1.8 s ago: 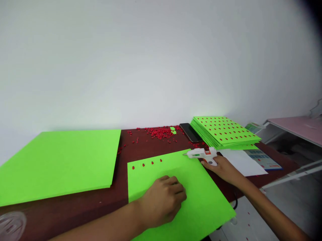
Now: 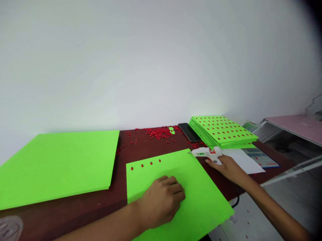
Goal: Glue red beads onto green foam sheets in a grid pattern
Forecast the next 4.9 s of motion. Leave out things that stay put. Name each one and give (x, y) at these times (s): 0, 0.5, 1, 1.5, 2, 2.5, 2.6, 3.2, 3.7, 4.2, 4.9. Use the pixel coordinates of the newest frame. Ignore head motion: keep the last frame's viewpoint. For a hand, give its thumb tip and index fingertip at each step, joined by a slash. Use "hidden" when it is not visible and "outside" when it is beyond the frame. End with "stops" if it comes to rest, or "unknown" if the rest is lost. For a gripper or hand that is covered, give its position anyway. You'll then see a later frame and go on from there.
white hot glue gun: (209, 154) (208, 153) (224, 158) (219, 156) (222, 159) stops
green foam sheet with one row of red beads: (174, 191) (174, 191) (170, 196) (165, 196) (166, 194) stops
left hand: (181, 202)/(179, 205) (180, 202)/(178, 204) (177, 204)/(174, 208) (178, 203)/(177, 203) (182, 207)/(188, 196) stops
right hand: (206, 160)/(214, 167) (207, 160)/(215, 166) (220, 160)/(230, 171) (213, 151)/(219, 157) (164, 141)/(159, 139) (167, 143)/(166, 142) (164, 146)/(165, 145) (165, 150)/(164, 148) (168, 149)/(168, 149) stops

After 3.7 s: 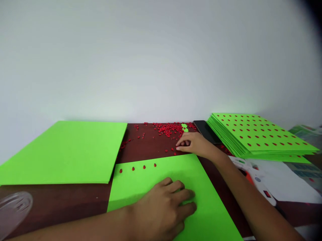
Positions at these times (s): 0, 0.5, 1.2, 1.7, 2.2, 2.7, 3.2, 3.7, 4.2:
red teardrop bead: hidden hidden (177, 147) (166, 163) stops
right hand: (178, 148)/(177, 147) (179, 147)/(176, 146) (178, 147)/(176, 147) (168, 164)/(165, 164) (166, 165)/(164, 164) (166, 163)/(164, 165) (167, 163)/(165, 165) (167, 164)/(165, 165) (168, 151)/(166, 152)

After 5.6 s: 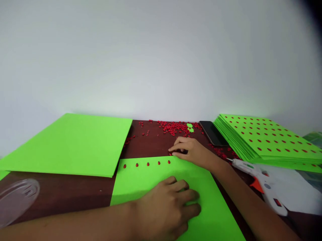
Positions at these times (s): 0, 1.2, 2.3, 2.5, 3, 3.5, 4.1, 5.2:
red teardrop bead: (170, 152) (173, 151) (173, 150) (174, 150) (179, 159) stops
right hand: (173, 153)/(168, 153) (174, 151)/(172, 151) (175, 150)/(172, 151) (176, 151)/(174, 152) (182, 160)/(179, 160) (179, 161)/(178, 161) (181, 162)/(180, 164) (182, 152)/(181, 154)

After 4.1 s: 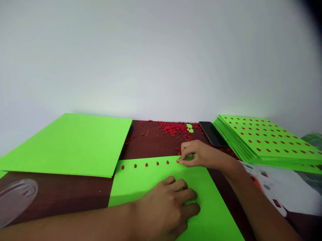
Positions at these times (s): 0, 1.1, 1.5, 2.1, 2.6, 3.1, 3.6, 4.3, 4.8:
red teardrop bead: hidden (179, 153) (178, 155) (179, 156) (187, 158) stops
red teardrop bead: hidden hidden hidden hidden (177, 148) (177, 148) (177, 148) (176, 148) (177, 155)
right hand: (180, 163)/(180, 164) (182, 153)/(180, 154) (180, 157)/(178, 158) (181, 156)/(179, 157) (190, 160)/(187, 160) (190, 159)/(187, 158) (190, 160)/(188, 161) (178, 149)/(176, 150) (179, 155)/(178, 159)

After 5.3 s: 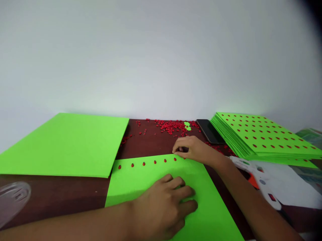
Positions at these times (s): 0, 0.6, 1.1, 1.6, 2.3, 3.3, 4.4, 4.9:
white hot glue gun: (256, 173) (256, 173) hidden hidden hidden hidden (122, 218) (129, 205)
red teardrop bead: (174, 153) (176, 155) (192, 155) (193, 156) (193, 156) (194, 159) stops
left hand: (187, 221)/(197, 209) (187, 220)/(196, 210) (187, 220)/(197, 209) (187, 221)/(197, 209) (186, 220)/(197, 209) (186, 221)/(193, 211) outside/(132, 215) outside/(131, 215)
right hand: (176, 153)/(174, 155) (178, 155)/(174, 155) (194, 156)/(192, 156) (196, 158)/(192, 157) (198, 157)/(199, 159) unknown

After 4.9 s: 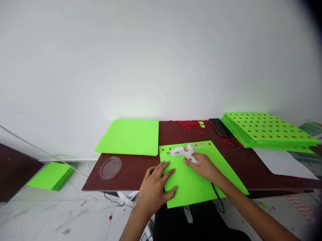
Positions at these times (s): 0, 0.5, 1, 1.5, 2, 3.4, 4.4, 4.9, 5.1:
white hot glue gun: (185, 153) (184, 153) (182, 155) (182, 155) (182, 154) (190, 154) (198, 153) stops
right hand: (186, 159)/(190, 163) (183, 161)/(188, 166) (182, 163)/(185, 167) (182, 162)/(183, 166) (182, 162)/(184, 164) (191, 161)/(192, 165) (197, 160)/(201, 165) stops

